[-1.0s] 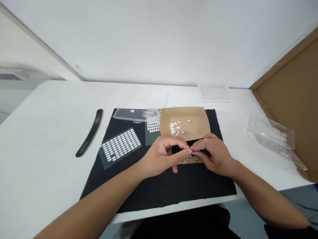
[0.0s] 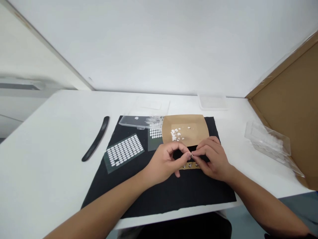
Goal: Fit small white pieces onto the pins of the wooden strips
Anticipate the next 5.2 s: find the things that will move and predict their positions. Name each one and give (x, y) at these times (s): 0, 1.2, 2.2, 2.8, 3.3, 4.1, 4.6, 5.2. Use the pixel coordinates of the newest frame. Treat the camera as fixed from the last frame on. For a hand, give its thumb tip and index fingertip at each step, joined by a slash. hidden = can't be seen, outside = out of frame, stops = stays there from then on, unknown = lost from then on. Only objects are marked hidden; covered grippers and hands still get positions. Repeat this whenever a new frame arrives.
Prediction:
small metal stand with white piece: (192, 155) (193, 153) (203, 142) (208, 164) (205, 165) stops
left hand: (192, 154)/(188, 158) (185, 151)/(185, 155) (183, 153)/(181, 147) (192, 179)/(188, 164) (190, 174)/(185, 166) (189, 171)/(186, 165) stops
right hand: (193, 155)/(195, 156) (195, 154)/(195, 154) (206, 143)/(205, 143) (209, 164)/(208, 165) (205, 164)/(205, 166) (204, 165)/(204, 167) (203, 165)/(204, 166) (202, 165)/(202, 163)

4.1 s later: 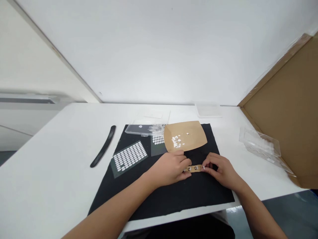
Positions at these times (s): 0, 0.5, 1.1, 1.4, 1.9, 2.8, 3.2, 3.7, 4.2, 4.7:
left hand: (190, 173)/(187, 167) (191, 172)/(187, 169) (191, 172)/(187, 168) (192, 170)/(188, 166) (179, 155)/(178, 155) (174, 147)/(171, 148) (176, 151)/(172, 147) (138, 129)/(145, 126) (155, 133)/(163, 126) (156, 133)/(164, 129)
right hand: (203, 167)/(203, 169) (202, 167)/(203, 168) (201, 167)/(202, 166) (201, 169)/(199, 162) (201, 169)/(200, 164) (201, 169)/(200, 165) (201, 169)/(201, 165) (204, 177)/(202, 160) (220, 147)/(216, 142) (202, 125)/(205, 121)

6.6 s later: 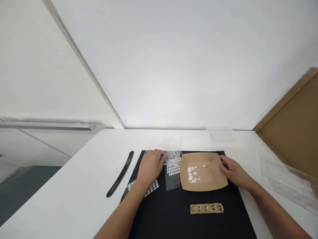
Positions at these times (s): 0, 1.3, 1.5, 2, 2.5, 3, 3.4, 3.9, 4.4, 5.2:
clear artificial nail tip: (165, 155) (206, 185) (208, 185) (206, 186) (206, 185) (206, 186) (206, 186) (206, 186) (203, 185) (230, 157)
left hand: (165, 154)/(165, 157) (203, 187)/(203, 186) (204, 187)/(204, 189) (204, 187)/(206, 188) (202, 184)/(202, 185) (201, 183)/(202, 183) (202, 186)/(201, 189) (200, 186)/(202, 190) (199, 185)/(202, 190) (198, 182)/(195, 190)
right hand: (218, 165)/(213, 159) (206, 188)/(205, 180) (209, 187)/(208, 186) (210, 185)/(209, 188) (212, 187)/(212, 189) (209, 192)/(207, 194) (211, 190)/(211, 190) (209, 189)/(211, 193) (206, 192)/(207, 196) (233, 156)/(233, 157)

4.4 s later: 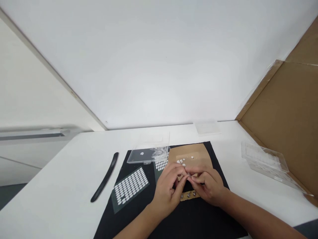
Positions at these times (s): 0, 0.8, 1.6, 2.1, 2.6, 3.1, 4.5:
clear artificial nail tip: (188, 174) (214, 146) (219, 139) (208, 147) (202, 154) (201, 157) (191, 167)
left hand: (184, 175)/(187, 178) (183, 172)/(180, 179) (179, 170)/(186, 164) (178, 171)/(185, 168) (181, 176)/(191, 172) (180, 173)/(190, 172) (186, 173)/(190, 170)
right hand: (191, 180)/(192, 183) (217, 145)/(217, 146) (222, 141)/(220, 140) (212, 149)/(208, 149) (207, 156)/(203, 155) (205, 159)/(201, 158) (194, 175)/(191, 170)

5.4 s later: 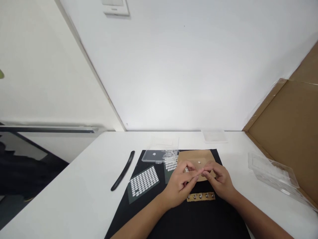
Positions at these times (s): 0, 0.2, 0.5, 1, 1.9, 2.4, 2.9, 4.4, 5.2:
black curved nail file: (124, 171) (124, 171) (124, 171) (124, 171) (124, 171) hidden hidden (195, 167) (196, 166)
clear artificial nail tip: (202, 171) (203, 170) (203, 169) (203, 169) (204, 167) (206, 168) (208, 164) (207, 163) (208, 161)
left hand: (196, 177)/(205, 170) (196, 178)/(206, 166) (197, 179)/(206, 165) (197, 183)/(206, 165) (188, 171)/(197, 161) unknown
right hand: (203, 171)/(202, 174) (205, 170)/(203, 172) (205, 169)/(203, 171) (206, 170)/(204, 171) (207, 169)/(206, 169) (208, 168)/(207, 169) (211, 165)/(211, 168) (209, 164)/(209, 165) (211, 162)/(210, 163)

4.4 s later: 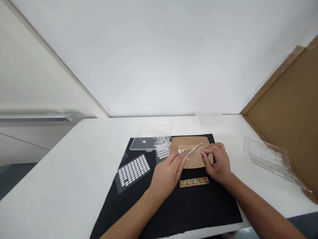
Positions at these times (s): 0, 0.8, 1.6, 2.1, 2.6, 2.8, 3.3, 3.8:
clear artificial nail tip: (201, 151) (202, 149) (202, 148) (197, 151) (195, 149) (192, 152) (195, 147) (189, 153)
right hand: (203, 152)/(202, 153) (205, 150)/(204, 151) (205, 149)/(206, 153) (200, 152)/(202, 156) (196, 150)/(199, 155) (195, 152)/(197, 157) (195, 149)/(198, 154) (191, 151)/(195, 159)

